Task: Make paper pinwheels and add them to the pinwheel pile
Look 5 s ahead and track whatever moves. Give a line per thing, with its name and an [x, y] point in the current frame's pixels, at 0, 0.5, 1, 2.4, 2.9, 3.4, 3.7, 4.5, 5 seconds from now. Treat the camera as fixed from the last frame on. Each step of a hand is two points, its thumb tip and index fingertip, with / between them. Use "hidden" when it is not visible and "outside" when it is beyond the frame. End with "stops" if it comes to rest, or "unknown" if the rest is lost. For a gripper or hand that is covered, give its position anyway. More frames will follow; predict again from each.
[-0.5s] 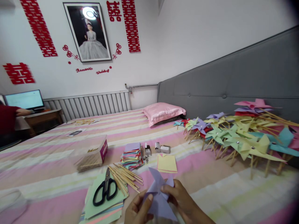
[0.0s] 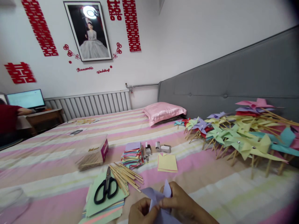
purple paper pinwheel: [158, 202] [152, 199] [137, 195] [148, 188] [132, 189] [126, 191] [122, 191] [122, 192] [127, 191]
right hand: [161, 205]/[163, 199] [157, 197]/[157, 188] [155, 209]/[147, 200] [151, 195]/[156, 200] [156, 185]/[156, 180] [155, 186]/[151, 177] [146, 167]/[145, 160] [157, 188]/[152, 191] [159, 184]/[155, 183]

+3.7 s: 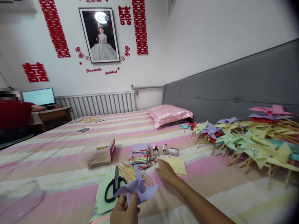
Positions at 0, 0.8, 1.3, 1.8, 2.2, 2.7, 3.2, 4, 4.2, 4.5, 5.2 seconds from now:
purple paper pinwheel: [136, 189] [136, 190] [141, 189] [154, 192] [160, 191] [161, 192] [160, 192] [164, 192] [165, 192] [166, 193] [168, 192]
left hand: [135, 190]/[135, 192] [136, 190]/[135, 192] [143, 189]/[140, 191] [154, 192]/[153, 198] [162, 195]/[162, 201] [165, 196]/[165, 202] [165, 196]/[165, 203] [165, 197]/[165, 203] [165, 198]/[166, 203] [167, 198]/[166, 206] [169, 200]/[170, 205]
right hand: [155, 167]/[154, 161] [168, 190]/[163, 193] [170, 185]/[166, 184] [173, 183]/[172, 183] [168, 204]/[166, 206] [165, 201]/[164, 200] [166, 201]/[167, 204] [168, 196]/[170, 186] [167, 199]/[164, 192] [166, 198]/[164, 197] [168, 195]/[165, 195]

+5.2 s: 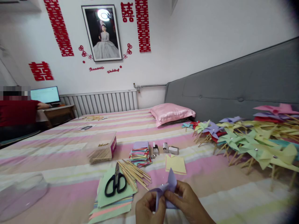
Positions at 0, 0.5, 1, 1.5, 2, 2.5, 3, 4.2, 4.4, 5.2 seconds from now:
purple paper pinwheel: [165, 189] [168, 189] [173, 181] [175, 180] [175, 179] [175, 179] [175, 179] [174, 203] [168, 210] [168, 210]
wooden stick: hidden hidden hidden hidden hidden hidden hidden [154, 186] [157, 190] [162, 199]
left hand: [166, 196]/[167, 201] [162, 200]/[161, 198] [129, 189]/[133, 190] [136, 181]/[142, 169] [139, 180]/[144, 176] [138, 179]/[143, 179] [146, 180]/[150, 180] [154, 191]/[158, 186] [156, 194]/[162, 190] [161, 203]/[163, 202]
right hand: [165, 191]/[163, 191] [167, 189]/[168, 190] [173, 180]/[172, 178] [175, 178]/[173, 176] [175, 177]/[173, 175] [176, 178]/[173, 175] [176, 177]/[174, 175] [171, 201]/[172, 202] [170, 205]/[169, 207] [170, 204]/[170, 204]

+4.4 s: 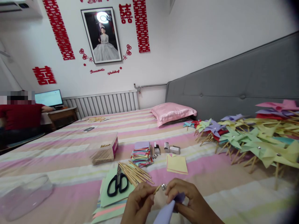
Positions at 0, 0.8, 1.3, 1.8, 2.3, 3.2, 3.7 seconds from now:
purple paper pinwheel: [168, 209] [168, 209] [167, 209] [166, 208] [167, 206] [167, 202] [167, 201]
wooden stick: [157, 189] [163, 198] stops
left hand: [156, 194]/[162, 189] [161, 202]/[163, 201] [161, 201]/[163, 201] [161, 201]/[164, 199] [161, 201]/[165, 200] [159, 199]/[163, 197] [160, 199]/[163, 200]
right hand: [170, 204]/[169, 206] [170, 203]/[170, 203] [170, 204]/[171, 203] [170, 202]/[171, 202] [170, 202]/[172, 201] [170, 198]/[167, 195] [171, 197]/[167, 197]

